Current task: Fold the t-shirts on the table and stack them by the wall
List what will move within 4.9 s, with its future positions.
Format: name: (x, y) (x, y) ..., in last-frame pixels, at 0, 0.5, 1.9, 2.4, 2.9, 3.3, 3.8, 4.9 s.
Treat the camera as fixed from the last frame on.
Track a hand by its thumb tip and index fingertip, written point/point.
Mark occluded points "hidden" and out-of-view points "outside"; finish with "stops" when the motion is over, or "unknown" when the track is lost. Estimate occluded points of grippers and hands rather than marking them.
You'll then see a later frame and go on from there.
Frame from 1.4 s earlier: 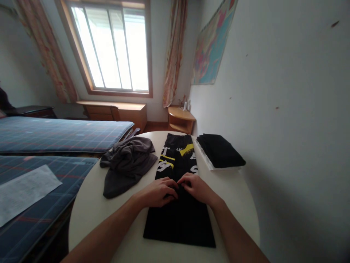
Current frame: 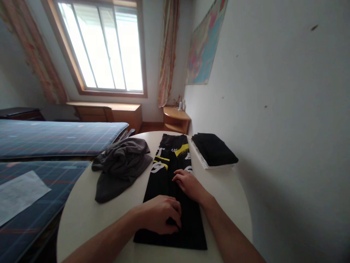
black t-shirt with white and yellow print: (172, 183) (172, 184) (173, 190) stops
left hand: (175, 231)/(180, 231) (174, 228)/(178, 232) (185, 260)/outside (176, 219)/(183, 197) (177, 212)/(183, 200) (169, 197)/(174, 191) (168, 191)/(173, 189) (172, 201)/(177, 183)
right hand: (178, 181)/(173, 182) (175, 177)/(171, 177) (176, 182)/(174, 178) (175, 165)/(178, 165) (176, 163)/(175, 161) (175, 163)/(172, 161) (168, 164)/(169, 166) (168, 165)/(167, 159)

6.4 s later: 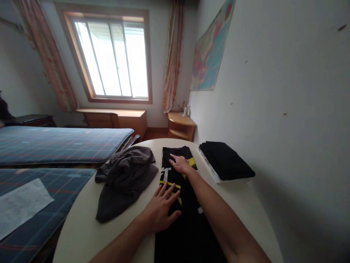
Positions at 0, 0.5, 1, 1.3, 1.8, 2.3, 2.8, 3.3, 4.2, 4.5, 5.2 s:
black t-shirt with white and yellow print: (182, 201) (182, 193) (182, 190) (183, 193) (181, 188) (182, 188) (185, 191) (183, 191) (185, 197) (185, 199) (185, 201)
right hand: (170, 161)/(171, 155) (167, 154)/(168, 149) (165, 152)/(164, 151) (164, 157)/(165, 153) (168, 151)/(164, 150) (166, 150)/(166, 146) (178, 154)/(180, 152) (176, 155)/(176, 154) (187, 172)/(181, 171) (186, 167)/(182, 167) (191, 178)/(190, 171)

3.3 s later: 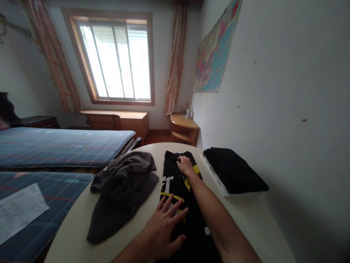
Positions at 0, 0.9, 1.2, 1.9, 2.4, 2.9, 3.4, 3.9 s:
black t-shirt with white and yellow print: (186, 205) (189, 213) (189, 216) (188, 218) (188, 223) (190, 226) (192, 236) (190, 242)
left hand: (182, 241)/(190, 210) (189, 238)/(197, 224) (186, 227)/(195, 223) (191, 251)/(200, 249) outside outside outside outside
right hand: (178, 161)/(178, 160) (190, 183)/(184, 180) (189, 177)/(185, 176) (194, 189)/(193, 180) (204, 193)/(206, 196) (191, 206)/(188, 191) outside/(190, 235) outside

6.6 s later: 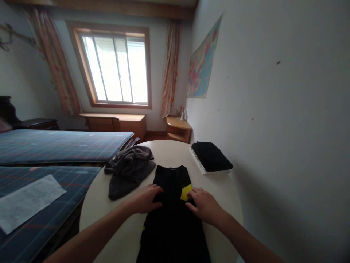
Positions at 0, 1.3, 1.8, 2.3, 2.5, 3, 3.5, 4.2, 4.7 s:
black t-shirt with white and yellow print: (173, 210) (174, 201) (174, 200) (173, 199) (173, 199) (174, 197) (173, 195) (173, 196) (173, 198)
left hand: (160, 205)/(163, 194) (159, 165)/(161, 163) (168, 181)/(170, 171) (166, 180)/(165, 171) (165, 177)/(163, 168) (161, 177)/(165, 171) (159, 174)/(163, 171) (187, 218)/(194, 204) (177, 191)/(182, 183)
right hand: (188, 204)/(187, 199) (185, 164)/(182, 165) (173, 177)/(172, 170) (173, 177)/(176, 169) (178, 173)/(179, 167) (165, 196)/(162, 188) (150, 249)/(136, 224) (182, 174)/(179, 174) (182, 173)/(184, 165)

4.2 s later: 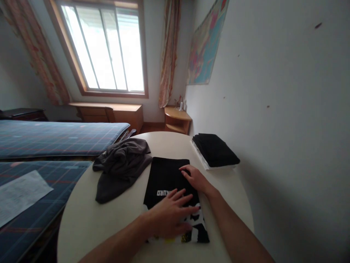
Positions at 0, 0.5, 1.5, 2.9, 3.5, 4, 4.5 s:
black t-shirt with white and yellow print: (173, 197) (172, 198) (172, 197) (172, 198) (172, 189) (171, 203) (173, 204)
left hand: (189, 225)/(198, 207) (178, 193)/(182, 182) (153, 170)/(153, 158) (156, 164)/(158, 160) (155, 164)/(160, 157) (152, 212)/(158, 201) (154, 185)/(156, 178)
right hand: (182, 171)/(179, 170) (182, 169)/(185, 160) (184, 168)/(184, 164) (185, 165)/(186, 162) (190, 167)/(191, 152) (191, 215)/(186, 201) (185, 180)/(188, 180)

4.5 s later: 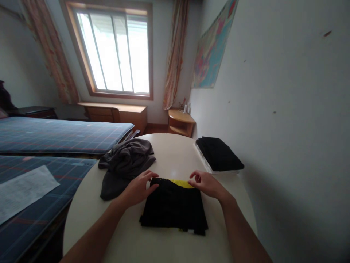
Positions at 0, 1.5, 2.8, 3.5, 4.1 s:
black t-shirt with white and yellow print: (174, 205) (175, 186) (180, 197) (187, 185) (211, 138)
left hand: (157, 185)/(158, 179) (153, 169)/(157, 167) (153, 185)/(162, 186) (154, 180)/(158, 170) (155, 181)/(159, 169)
right hand: (187, 183)/(190, 182) (163, 194)/(163, 193) (183, 175)/(189, 182) (190, 166)/(192, 166) (214, 129)/(219, 128)

